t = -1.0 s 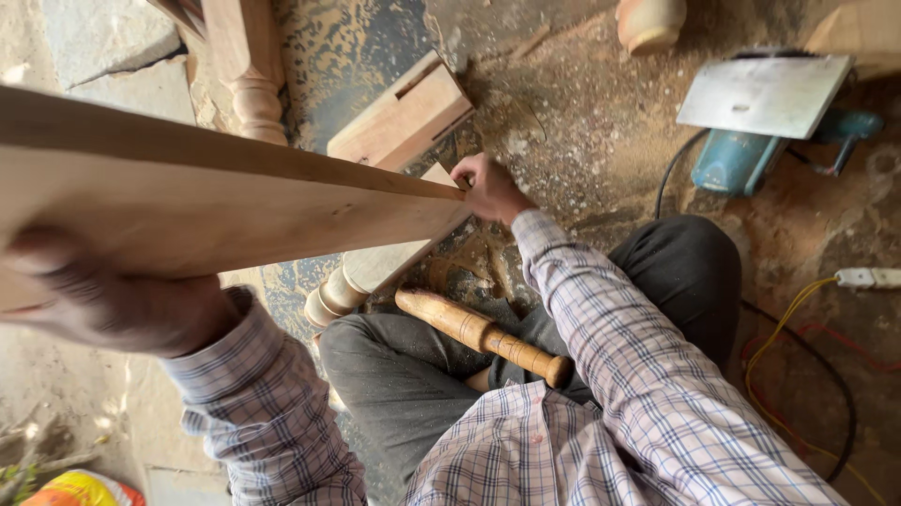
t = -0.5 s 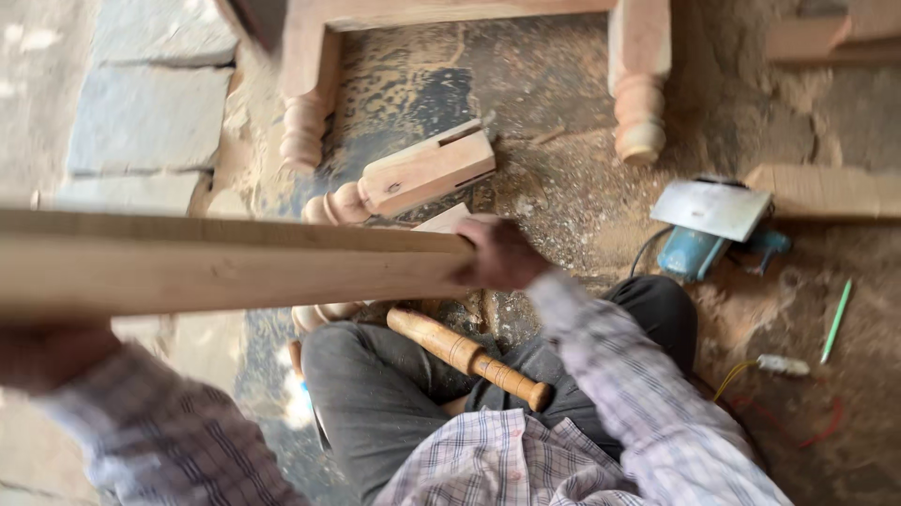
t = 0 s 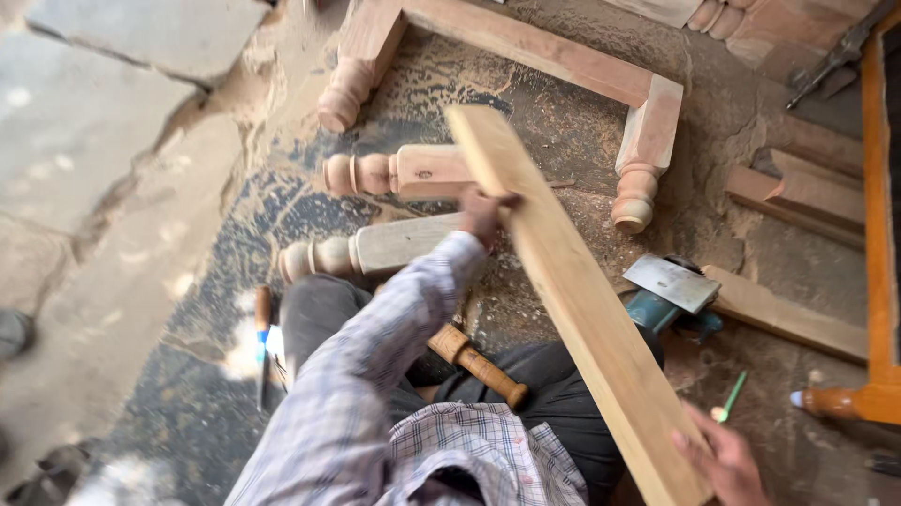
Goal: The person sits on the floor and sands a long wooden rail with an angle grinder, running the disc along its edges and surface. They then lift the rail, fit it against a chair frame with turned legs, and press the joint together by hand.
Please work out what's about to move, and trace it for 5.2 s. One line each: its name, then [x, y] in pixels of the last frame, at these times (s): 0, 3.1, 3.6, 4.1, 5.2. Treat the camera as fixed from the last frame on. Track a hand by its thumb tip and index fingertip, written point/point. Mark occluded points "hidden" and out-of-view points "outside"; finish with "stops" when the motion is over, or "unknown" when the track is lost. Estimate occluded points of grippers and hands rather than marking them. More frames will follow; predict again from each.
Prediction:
long wooden rail: [577, 302] hidden [483, 43] [291, 160] [363, 238]
turned wooden mallet: [465, 356] [796, 156] [557, 295] [471, 376] [468, 371]
right hand: [674, 434]/[670, 400] [749, 191]/[751, 193] [546, 335]/[547, 333] [481, 406]/[489, 376] [487, 398]/[497, 387]

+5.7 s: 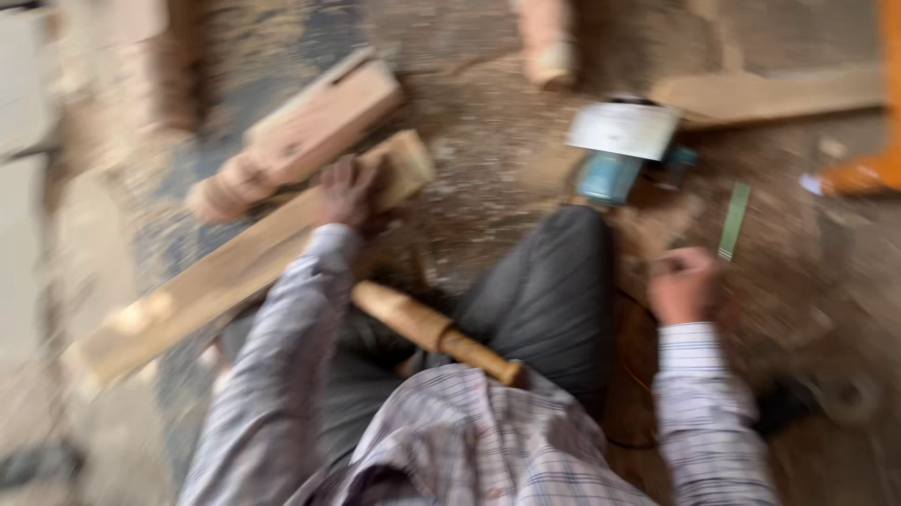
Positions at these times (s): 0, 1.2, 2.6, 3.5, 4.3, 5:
long wooden rail: [253, 261] [260, 264] [223, 270] [209, 276] stops
angle grinder with orange disc: [800, 398] [821, 369] [574, 66] [449, 140] [427, 108] [429, 118]
left hand: [397, 211]/[380, 153] [451, 239]/[450, 213] [394, 205]/[383, 177] [382, 207]/[336, 148] [358, 179]/[338, 140] [350, 179]/[341, 142]
right hand: [664, 260]/[664, 258] [780, 371]/[782, 362] [557, 98]/[585, 55] [489, 163]/[502, 125] [467, 131]/[480, 92] [474, 141]/[482, 96]

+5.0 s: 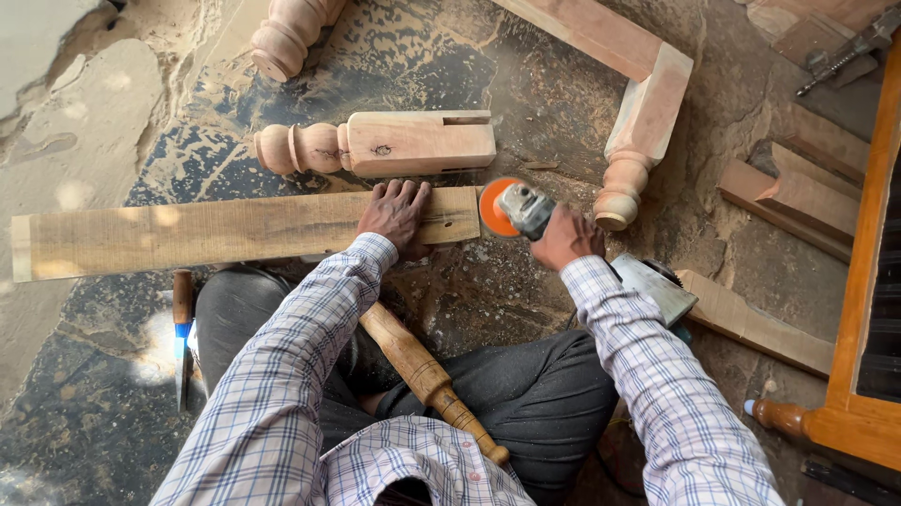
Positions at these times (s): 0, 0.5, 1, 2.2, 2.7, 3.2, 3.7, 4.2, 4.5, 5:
angle grinder with orange disc: [531, 212] [530, 215] [528, 193] [533, 240] [553, 249] [531, 232] [526, 203] [520, 180] [525, 179] [524, 191]
left hand: [412, 211]/[423, 178] [430, 249]/[419, 182] [416, 218]/[422, 179] [421, 223]/[425, 173] [429, 242]/[421, 183] [434, 252]/[422, 183] stops
right hand: [536, 242]/[560, 213] [534, 248]/[557, 224] [529, 225]/[554, 201] [536, 267]/[562, 243] [556, 280]/[577, 256] [536, 260]/[561, 236] [532, 234]/[555, 210] [528, 214]/[548, 191] [533, 212]/[553, 191] [527, 224]/[554, 200]

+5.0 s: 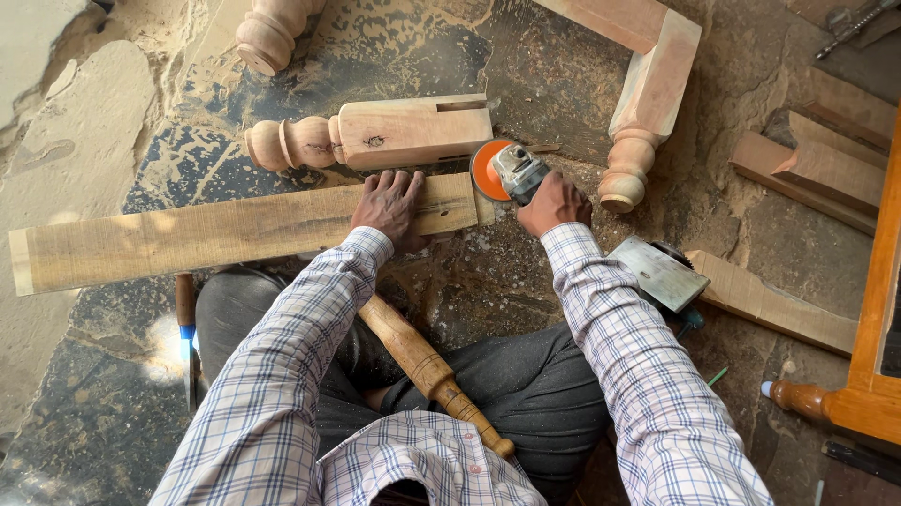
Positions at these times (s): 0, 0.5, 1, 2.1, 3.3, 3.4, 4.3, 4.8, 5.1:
angle grinder with orange disc: [522, 176] [531, 217] [529, 216] [514, 162] [527, 184] [535, 180] [532, 184] [529, 216] [518, 167]
left hand: [431, 242]/[414, 170] [429, 240]/[414, 170] [431, 239]/[413, 171] [408, 210]/[415, 169] [405, 204]/[415, 169] [405, 202]/[416, 168] [407, 207]/[415, 169] [427, 236]/[413, 171] [418, 230]/[413, 172]
right hand: [526, 210]/[553, 184] [539, 250]/[562, 220] [535, 248]/[561, 224] [522, 197]/[545, 173] [535, 215]/[558, 192] [544, 215]/[567, 189] [535, 215]/[556, 191] [537, 250]/[559, 225] [527, 204]/[548, 177]

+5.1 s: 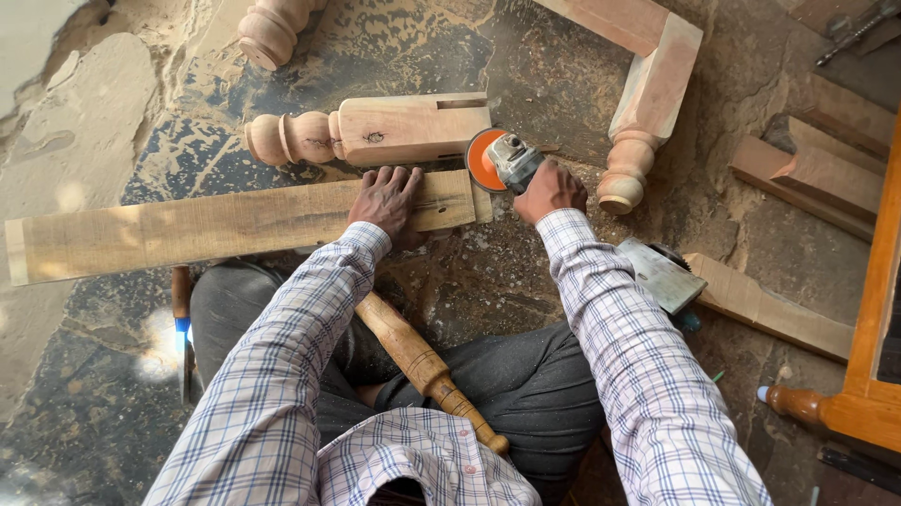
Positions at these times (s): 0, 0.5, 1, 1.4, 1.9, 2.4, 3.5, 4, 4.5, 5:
long wooden rail: [248, 224] [246, 225] [249, 224] [248, 224] [253, 222] [250, 225] [331, 198] [305, 240] [288, 187] [271, 185]
angle grinder with orange disc: [517, 164] [544, 243] [525, 197] [534, 185] [519, 159] [527, 231] [566, 223] [569, 219] [576, 227] [537, 236]
left hand: [416, 226]/[412, 167] [411, 206]/[416, 158] [423, 236]/[412, 167] [427, 238]/[412, 169] [418, 217]/[416, 158] [423, 233]/[413, 166] [352, 227]/[416, 184] [347, 274]/[400, 247] [425, 186]/[402, 164] [427, 184]/[400, 161]
right hand: [525, 202]/[547, 175] [552, 276]/[575, 245] [531, 232]/[552, 207] [541, 219]/[566, 193] [527, 196]/[547, 173] [546, 264]/[566, 228] [562, 256]/[587, 241] [562, 251]/[589, 235] [570, 252]/[593, 242] [544, 263]/[566, 241]

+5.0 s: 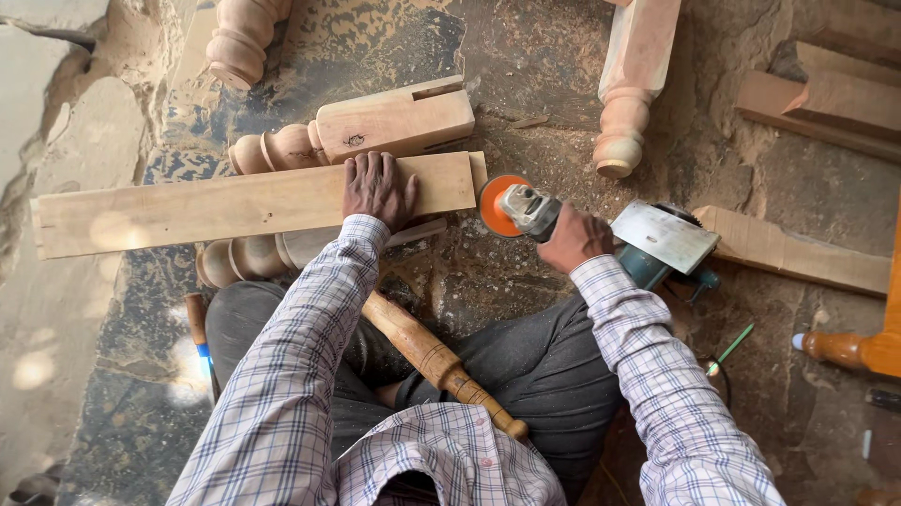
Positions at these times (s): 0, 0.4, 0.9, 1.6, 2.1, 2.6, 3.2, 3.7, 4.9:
long wooden rail: [260, 204] [260, 204] [258, 205] [272, 204] [278, 204] [280, 205] [361, 199] [387, 215] [398, 218]
angle grinder with orange disc: [534, 212] [524, 177] [524, 171] [536, 211] [514, 183] [546, 206] [802, 444] [733, 492] [766, 480]
left hand: [413, 178]/[384, 159] [414, 178]/[383, 157] [415, 178]/[382, 154] [412, 180]/[384, 160] [409, 181]/[381, 162] [404, 180]/[378, 168] [395, 197]/[372, 188] [394, 215]/[380, 192] [401, 220]/[385, 189]
right hand: [544, 240]/[564, 214] [532, 210]/[553, 185] [537, 208]/[559, 172] [551, 242]/[568, 212] [531, 215]/[546, 185] [567, 239]/[587, 200] [828, 431]/[809, 414] [781, 495]/[750, 470] [764, 478]/[733, 455]

